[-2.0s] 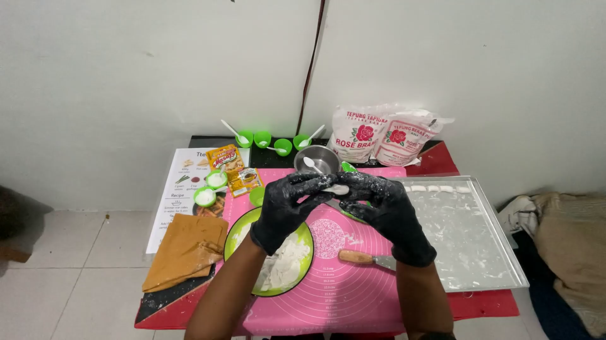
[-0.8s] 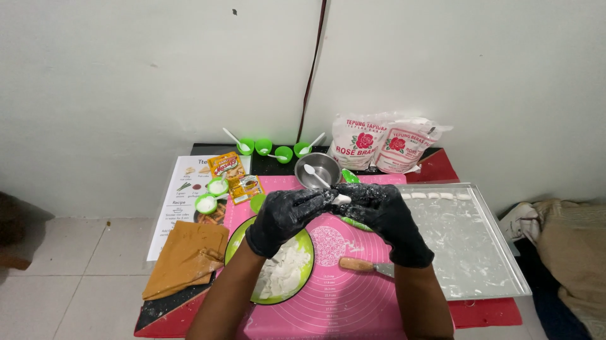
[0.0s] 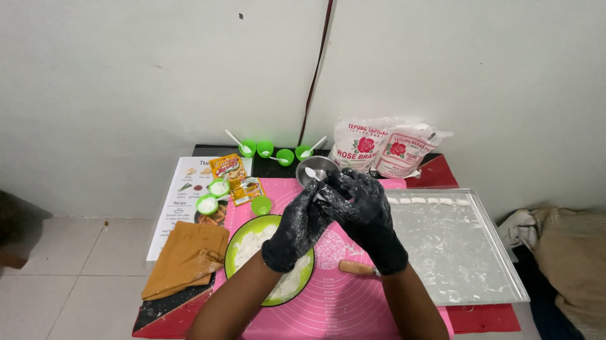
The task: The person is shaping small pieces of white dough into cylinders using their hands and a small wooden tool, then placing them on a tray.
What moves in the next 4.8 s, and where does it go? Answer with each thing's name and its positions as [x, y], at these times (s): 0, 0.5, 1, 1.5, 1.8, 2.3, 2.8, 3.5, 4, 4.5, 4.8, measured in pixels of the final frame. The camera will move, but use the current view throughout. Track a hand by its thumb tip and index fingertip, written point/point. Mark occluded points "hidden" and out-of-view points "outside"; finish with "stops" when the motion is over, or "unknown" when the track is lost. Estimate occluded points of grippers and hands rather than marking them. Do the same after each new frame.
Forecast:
small white dough piece: hidden hidden hidden hidden [258, 195] [279, 218] [287, 228] [286, 219] [287, 215] [290, 219] [291, 219]
left hand: [318, 183]/[333, 175] [282, 168]/[289, 181] [261, 159]/[271, 175] [264, 184]/[271, 180] [269, 196]/[269, 177] [271, 198]/[297, 191] [273, 200]/[299, 192] [272, 199]/[284, 184] stops
right hand: [321, 198]/[321, 189] [319, 223]/[314, 200] [300, 238]/[294, 223] [290, 245]/[286, 230] [290, 250]/[285, 232] [302, 240]/[300, 223] [291, 222]/[287, 209] [289, 224]/[287, 213] [283, 223]/[284, 206] [286, 230]/[285, 211] [284, 228]/[284, 215]

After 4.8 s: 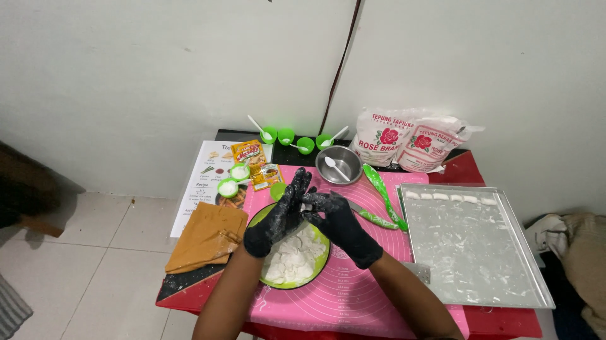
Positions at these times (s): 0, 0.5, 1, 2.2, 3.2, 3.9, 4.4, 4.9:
small white dough piece: [307, 207] [313, 200] [313, 201] [300, 193] [297, 185] [314, 194] [327, 203] [339, 218]
left hand: [290, 188]/[299, 172] [306, 192]/[313, 171] [324, 205]/[326, 196] [311, 195]/[310, 192] [295, 181]/[299, 180] [295, 197]/[314, 184] [306, 200]/[315, 179] [312, 197]/[317, 185]
right hand: [300, 215]/[300, 202] [312, 207]/[313, 193] [314, 211]/[315, 198] [326, 200]/[314, 183] [318, 199]/[319, 180] [325, 206]/[326, 194] [323, 212]/[325, 197] [340, 221]/[342, 216]

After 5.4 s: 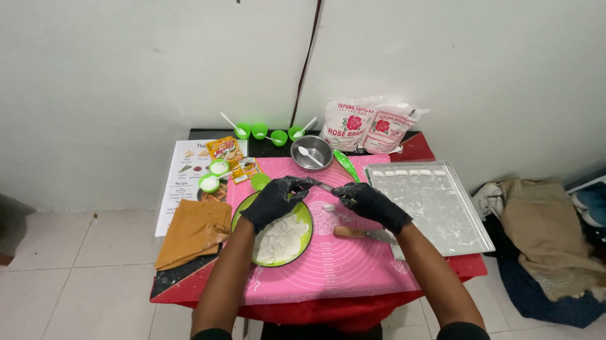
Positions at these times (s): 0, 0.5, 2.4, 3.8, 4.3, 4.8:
left hand: [307, 192]/[310, 184] [315, 203]/[313, 198] [298, 185]/[314, 186] [321, 190]/[303, 187] [291, 207]/[299, 185] [285, 230]/[276, 192]
right hand: [336, 202]/[332, 196] [325, 214]/[318, 207] [291, 205]/[313, 183] [300, 225]/[290, 199] [298, 198]/[299, 172] [288, 210]/[283, 175]

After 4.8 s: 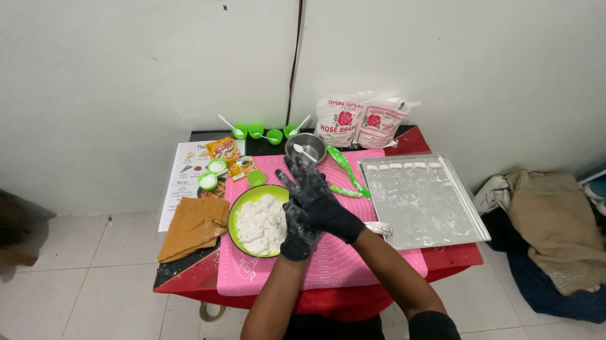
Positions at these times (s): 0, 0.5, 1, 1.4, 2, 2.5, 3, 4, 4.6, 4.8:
small white dough piece: hidden hidden hidden [309, 207] [299, 216] [300, 210] [322, 193] [340, 210] stops
metal scraper with wooden handle: [364, 227] [364, 227] [364, 227] [364, 227] [364, 227] [364, 227] [364, 227] [364, 227] [359, 191] [355, 191]
left hand: [275, 222]/[267, 187] [270, 201]/[276, 178] [288, 189]/[300, 177] [291, 186]/[313, 179] [299, 199]/[319, 183] [268, 172]/[283, 168] [293, 182]/[278, 165] [308, 194]/[315, 188] [301, 156]/[307, 150] [288, 141]/[294, 130]
right hand: [280, 204]/[275, 171] [277, 208]/[270, 174] [275, 221]/[268, 181] [299, 209]/[292, 167] [283, 191]/[309, 172] [299, 220]/[300, 203] [320, 200]/[318, 186] [338, 211]/[335, 200] [345, 201]/[352, 187] [348, 193]/[356, 187]

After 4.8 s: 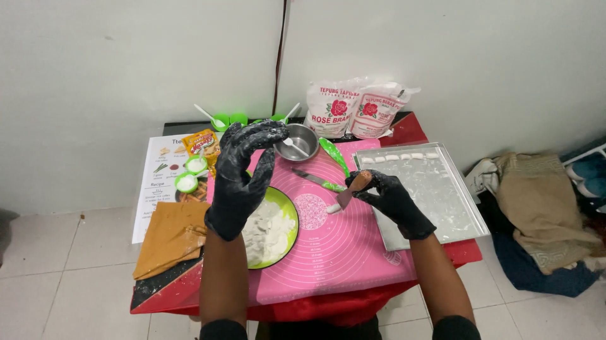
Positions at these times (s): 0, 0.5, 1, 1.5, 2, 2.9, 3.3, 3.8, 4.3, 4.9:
small white dough piece: [333, 209] [333, 209] [333, 209] [333, 209] [333, 209] [333, 209] [332, 210] [330, 211] [333, 211] [403, 174]
metal scraper with wooden handle: [350, 192] [348, 187] [350, 186] [338, 190] [338, 193] [342, 234] stops
right hand: [343, 194]/[352, 187] [339, 192]/[350, 184] [343, 191]/[355, 183] [331, 197]/[337, 188] [331, 199]/[338, 188] [336, 247]/[324, 227] [329, 217]/[322, 204] [333, 215]/[327, 205] [333, 214]/[327, 205] [399, 173]/[399, 162]

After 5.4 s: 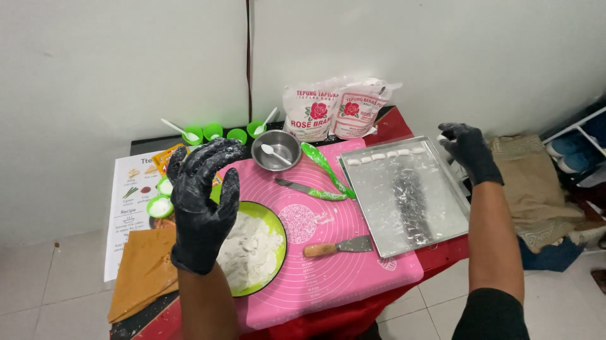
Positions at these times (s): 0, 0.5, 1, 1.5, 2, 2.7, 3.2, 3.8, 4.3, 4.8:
small white dough piece: [441, 138] hidden hidden hidden hidden [353, 167] stops
left hand: [235, 170]/[240, 153] [256, 165]/[261, 149] [261, 167]/[266, 152] [255, 168]/[260, 151] [258, 168]/[261, 152] [256, 168]/[261, 151] [258, 168]/[263, 151] [256, 168]/[262, 153] [261, 180]/[262, 163] [251, 186]/[253, 169]
right hand: [440, 141]/[442, 129] [365, 175]/[361, 165] [351, 174]/[347, 165] [355, 171]/[349, 164] [354, 168]/[349, 165] [360, 174]/[360, 161] [356, 173]/[360, 163] [364, 166]/[366, 155] [331, 219]/[326, 207] [325, 218]/[320, 215]

